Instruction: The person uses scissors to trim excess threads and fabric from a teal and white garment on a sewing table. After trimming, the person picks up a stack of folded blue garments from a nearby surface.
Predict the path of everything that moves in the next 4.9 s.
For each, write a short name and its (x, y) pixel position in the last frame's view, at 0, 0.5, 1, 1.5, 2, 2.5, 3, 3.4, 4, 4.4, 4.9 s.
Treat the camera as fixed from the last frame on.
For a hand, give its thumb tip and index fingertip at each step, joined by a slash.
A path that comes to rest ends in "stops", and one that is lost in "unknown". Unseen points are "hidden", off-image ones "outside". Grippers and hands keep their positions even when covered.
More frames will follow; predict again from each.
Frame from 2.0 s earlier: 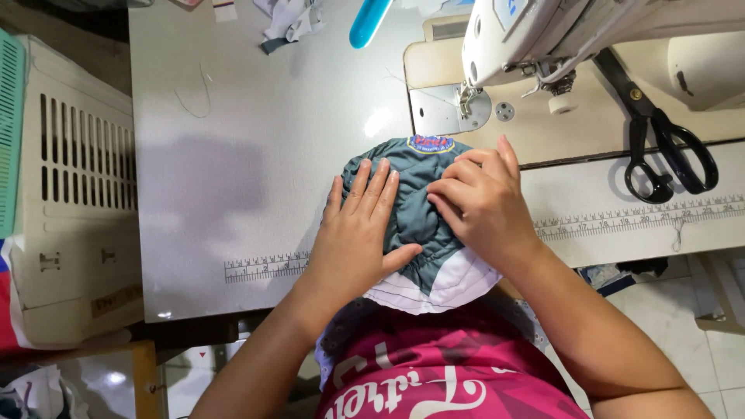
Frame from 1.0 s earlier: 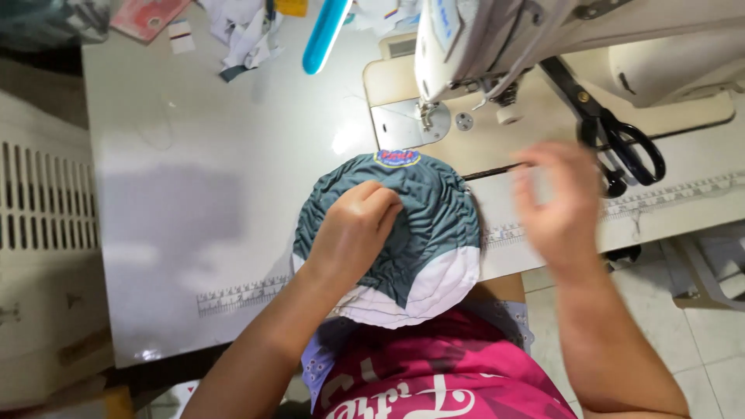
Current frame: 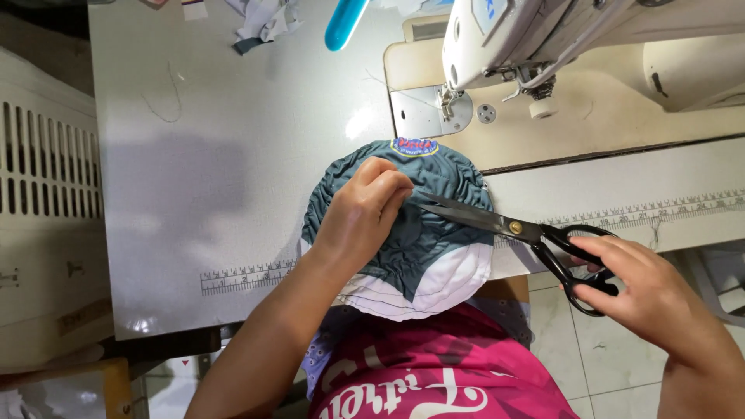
black tailor's scissors: (536, 233) (522, 227) (581, 209) (559, 243) (589, 273) (584, 265) (586, 267) (651, 193) (634, 128) stops
round teal and white quilted piece with logo: (399, 229) (397, 230) (399, 229) (401, 231) (470, 230) (469, 230) (470, 231) (468, 231) (445, 230) (435, 227) (442, 223)
left hand: (404, 187)/(405, 189) (404, 188)/(405, 192) (374, 271)/(372, 280) (384, 300)/(388, 243) (459, 302)/(470, 251) (458, 303)/(470, 251) (459, 302)/(469, 251) (459, 303)/(468, 251) (351, 242)/(343, 227) (332, 216)/(328, 200) (391, 227)/(378, 175)
right hand: (582, 291)/(576, 241) (569, 277)/(562, 235) (619, 268)/(621, 228) (584, 318)/(603, 264) (582, 346)/(623, 306) (579, 337)/(613, 302) (582, 338)/(609, 308) (636, 259)/(663, 238) (548, 194)/(535, 173) (495, 219)/(493, 178) (446, 238)/(445, 189)

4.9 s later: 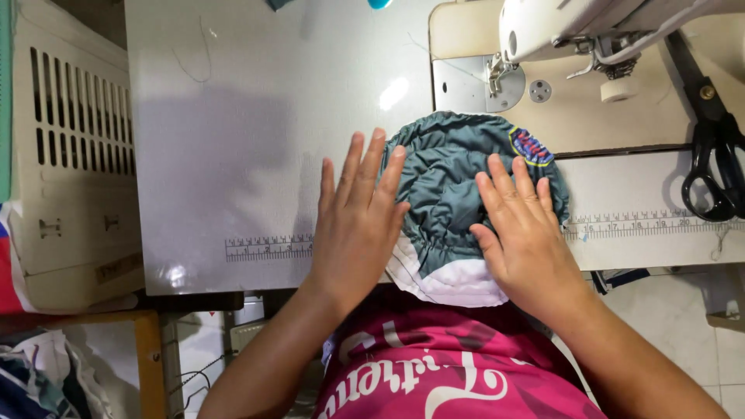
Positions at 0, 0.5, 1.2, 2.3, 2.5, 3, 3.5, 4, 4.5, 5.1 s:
round teal and white quilted piece with logo: (471, 209) (443, 164) (447, 170) (440, 201) (429, 196) (385, 137) (369, 154) (389, 258) (311, 183) (344, 202)
left hand: (416, 209)/(407, 151) (389, 213)/(364, 148) (403, 268)/(365, 164) (458, 207)/(443, 131) (437, 197)/(403, 111) (376, 180)/(350, 102) (414, 293)/(408, 197) (311, 241)/(312, 211) (350, 180)/(316, 118) (432, 310)/(426, 234)
right hand: (473, 226)/(478, 173) (464, 218)/(474, 159) (458, 275)/(473, 182) (463, 201)/(483, 135) (456, 201)/(481, 129) (485, 234)/(497, 171) (475, 239)/(489, 185) (487, 237)/(491, 199) (488, 240)/(491, 201) (494, 220)/(500, 174)

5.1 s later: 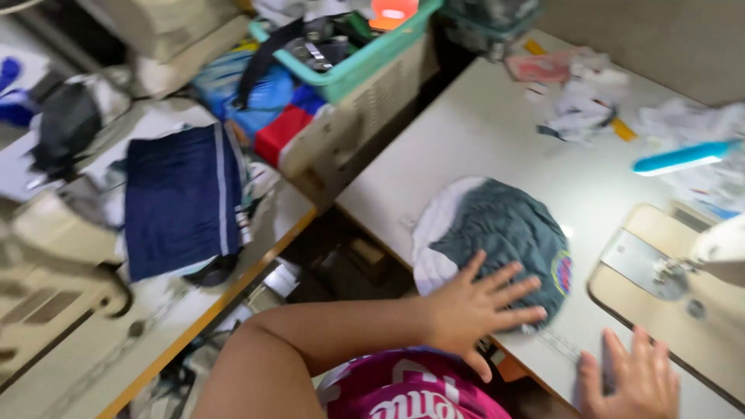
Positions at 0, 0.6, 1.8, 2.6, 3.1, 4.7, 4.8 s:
round teal and white quilted piece with logo: (492, 250) (498, 241) (472, 249) stops
navy quilted cloth with white stripe: (182, 200) (182, 200) (156, 186) (290, 51) (422, 189) (425, 212) (425, 212)
white quilted rectangular cloth: hidden hidden hidden (173, 188) (173, 188) (157, 185) (154, 175)
left hand: (494, 370)/(543, 309) (443, 171)/(455, 161) (186, 164)/(193, 153) (282, 76)/(303, 56) (427, 232)/(469, 195) (185, 180)/(178, 181) (169, 171)/(170, 172)

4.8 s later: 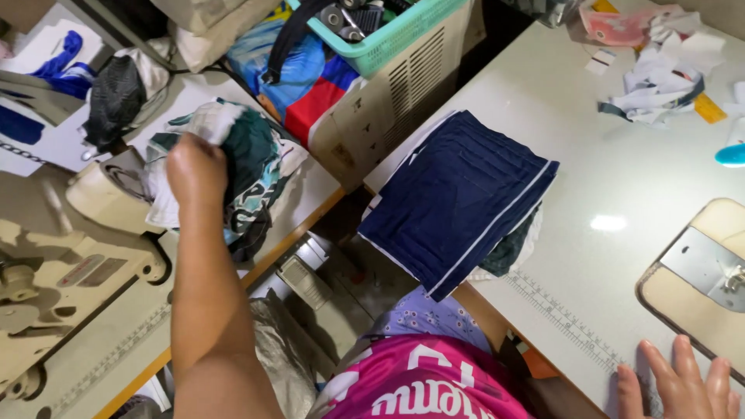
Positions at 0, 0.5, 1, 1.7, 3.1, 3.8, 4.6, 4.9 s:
round teal and white quilted piece with logo: (512, 248) (512, 248) (512, 248) (512, 248) (294, 105) (201, 154) (214, 158) (219, 159)
navy quilted cloth with white stripe: (460, 203) (460, 203) (460, 212) (526, 302) (561, 287) (552, 288) stops
white quilted rectangular cloth: (186, 157) (563, 277) (554, 282) hidden hidden hidden hidden hidden
stack of teal patterned fabric pieces: (250, 169) (250, 169) (250, 169) (250, 169) (250, 169) (250, 169) (218, 175) (226, 173)
left hand: (204, 152)/(205, 152) (527, 293)/(533, 272) (436, 176)/(422, 159) (540, 236)/(550, 203) (251, 97)/(229, 66) (238, 195)/(223, 172) (173, 146)/(179, 139) (251, 212)/(247, 198)
right hand: (624, 369)/(649, 347) (618, 291)/(592, 240) (583, 286)/(582, 252) (691, 324)/(611, 252) (629, 315)/(604, 272) (628, 315)/(615, 280) (624, 313)/(613, 266) (623, 311)/(607, 265)

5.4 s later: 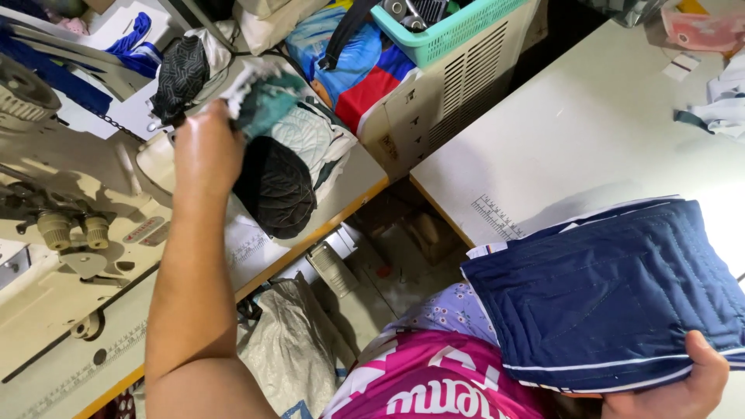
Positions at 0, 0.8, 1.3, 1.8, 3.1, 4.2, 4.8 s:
round teal and white quilted piece with logo: (272, 138) (269, 144) (268, 123) (286, 163) (286, 163) (286, 163) (254, 110)
navy quilted cloth with white stripe: (600, 297) (597, 293) (596, 293) (608, 296) outside (610, 276) (599, 276)
black quilted cloth piece: (276, 189) (276, 189) (276, 189) (306, 106) (623, 184) hidden hidden
stack of teal patterned fabric pieces: (265, 105) (283, 149) (291, 144) (294, 186) (294, 186) (294, 186) (284, 136)
left hand: (235, 137)/(230, 122) (291, 192)/(325, 190) (287, 174)/(297, 172) (248, 38)/(241, 24) (624, 156)/(644, 155) (445, 170)/(442, 123) (275, 157)/(265, 127)
right hand: (696, 333)/(702, 288) (700, 329)/(690, 293) (699, 332)/(693, 291) (697, 333)/(695, 289) outside (650, 287)/(658, 261) (649, 281)/(659, 254)

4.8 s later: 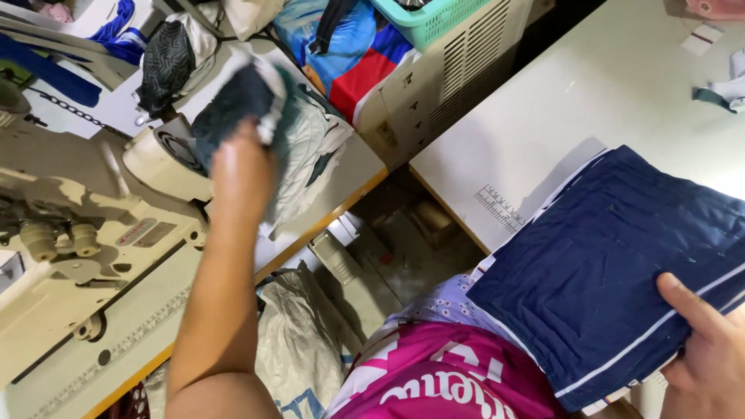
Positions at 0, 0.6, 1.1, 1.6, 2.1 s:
round teal and white quilted piece with logo: (239, 111) (222, 102) (266, 134) (265, 149) hidden
navy quilted cloth with white stripe: (608, 270) (609, 271) (602, 270) (611, 289) (311, 125)
stack of teal patterned fabric pieces: (274, 134) (248, 126) (276, 153) (290, 181) hidden
left hand: (266, 156)/(254, 125) (222, 132)/(214, 123) (291, 177)/(288, 164) (530, 267)/(554, 209) (284, 125)/(274, 117)
right hand: (661, 276)/(671, 246) (661, 279)/(666, 256) (662, 277)/(672, 252) (671, 311)/(642, 309) (663, 284)/(644, 233)

